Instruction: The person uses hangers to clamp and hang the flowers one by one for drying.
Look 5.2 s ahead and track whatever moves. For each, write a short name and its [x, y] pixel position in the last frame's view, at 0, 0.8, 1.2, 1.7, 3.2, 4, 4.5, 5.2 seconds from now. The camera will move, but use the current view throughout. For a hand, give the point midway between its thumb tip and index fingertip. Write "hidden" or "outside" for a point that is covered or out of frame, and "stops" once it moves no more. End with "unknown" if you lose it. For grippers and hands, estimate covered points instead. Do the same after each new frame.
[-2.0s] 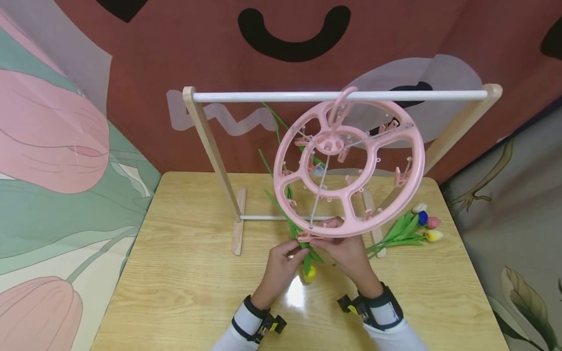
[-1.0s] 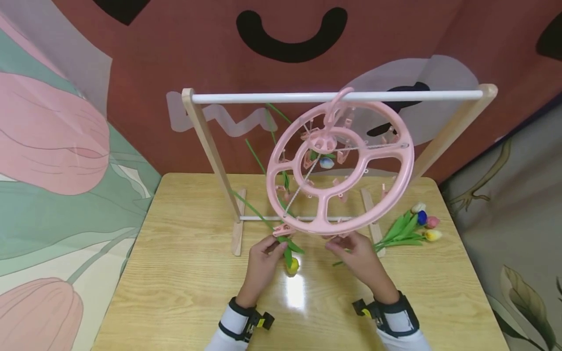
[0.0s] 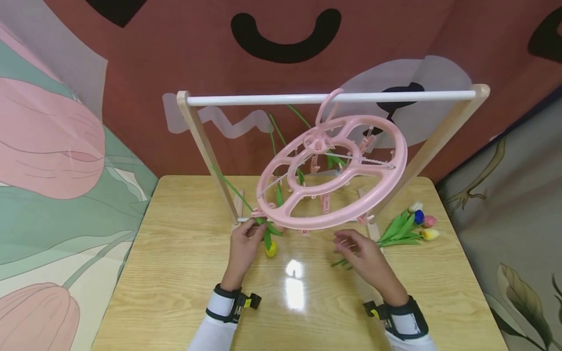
yellow tulip: [257, 217] [262, 216] [269, 218] [277, 224] stops
pink tulip: [402, 235] [402, 235] [402, 235] [391, 237] [362, 251] [339, 254] [333, 254] [301, 250]
left hand: [268, 222] [272, 219] [276, 220] [281, 228] [306, 260] [281, 254] [284, 256] [307, 252]
right hand: [338, 240] [375, 245] [391, 243] [390, 240] [342, 254] [364, 254] [356, 254] [333, 257]

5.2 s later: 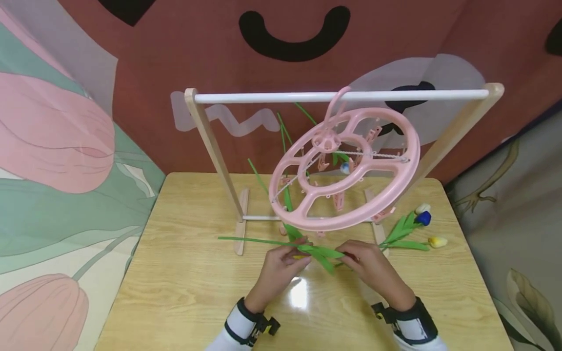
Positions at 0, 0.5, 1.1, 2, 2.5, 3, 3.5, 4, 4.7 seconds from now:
pink tulip: [306, 249] [297, 243] [292, 235] [292, 233] [293, 232] [280, 228] [267, 221] [264, 217] [263, 213]
left hand: [311, 251] [308, 246] [306, 243] [310, 241] [311, 239] [296, 236] [277, 226] [274, 221] [272, 222]
right hand: [338, 257] [326, 250] [324, 225] [316, 230] [313, 230] [326, 247] [352, 250] [373, 249] [396, 247]

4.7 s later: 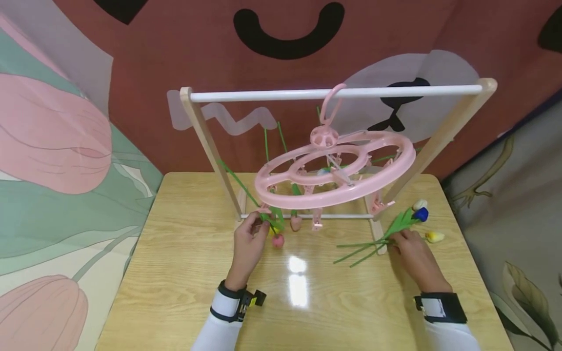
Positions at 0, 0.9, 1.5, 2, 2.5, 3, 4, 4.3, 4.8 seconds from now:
pink tulip: [261, 211] [260, 212] [283, 220] stops
yellow-and-white tulip: [404, 241] [396, 237] [372, 239] [338, 243] [324, 245] [314, 241] [302, 241] [298, 240] [295, 239]
left hand: [270, 220] [272, 220] [281, 236] [305, 243] [294, 235] [283, 233] [319, 240] [314, 237] [314, 239]
right hand: [394, 244] [391, 238] [373, 240] [346, 245] [332, 248] [344, 251] [332, 254] [344, 237] [353, 215]

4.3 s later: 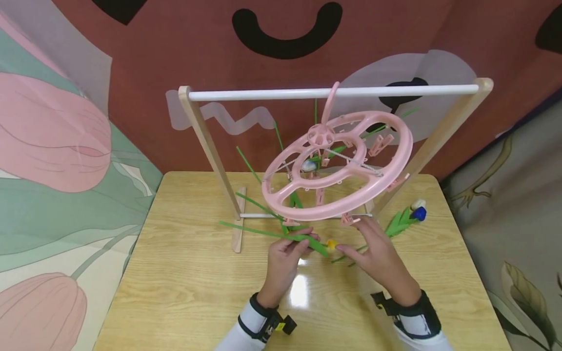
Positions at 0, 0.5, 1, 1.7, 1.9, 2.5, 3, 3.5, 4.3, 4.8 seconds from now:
yellow-and-white tulip: [295, 238] [293, 237] [295, 236] [300, 234] [299, 233] [298, 232] [290, 228] [282, 223] stops
left hand: [312, 236] [312, 238] [317, 242] [317, 242] [315, 240] [316, 238] [304, 234] [293, 226] [290, 229] [291, 232]
right hand: [342, 236] [351, 214] [339, 218] [323, 228] [323, 227] [322, 227] [328, 229] [360, 242] [393, 240] [386, 240]

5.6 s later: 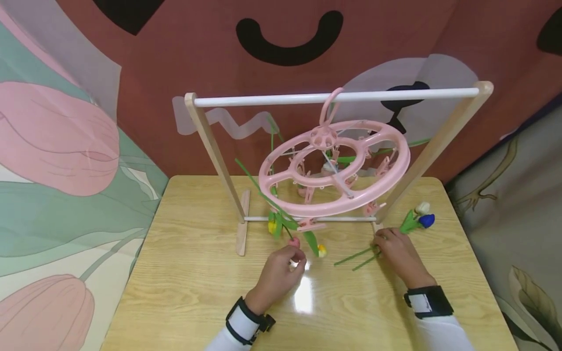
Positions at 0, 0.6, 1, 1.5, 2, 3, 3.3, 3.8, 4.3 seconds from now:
blue tulip: [397, 235] [393, 242] [377, 251] [362, 256] [346, 256] [318, 254] [309, 257] stops
right hand: [380, 245] [375, 248] [359, 257] [349, 258] [374, 257] [350, 263] [343, 263] [399, 210] [396, 173]

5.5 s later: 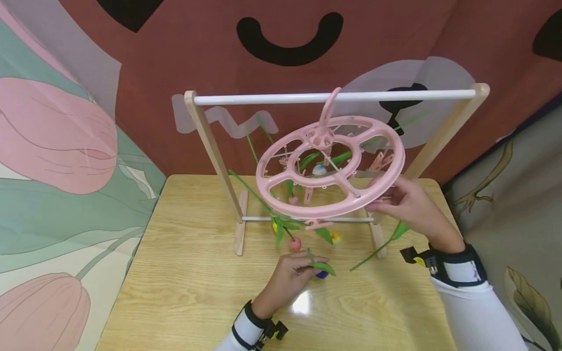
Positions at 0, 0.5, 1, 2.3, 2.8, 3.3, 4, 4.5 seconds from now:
pink round clip hanger: hidden [325, 165] [323, 164] [319, 164] [315, 164] stops
blue tulip: hidden [309, 244] [306, 234] [294, 225] [276, 218] [264, 209] [260, 203] [261, 203]

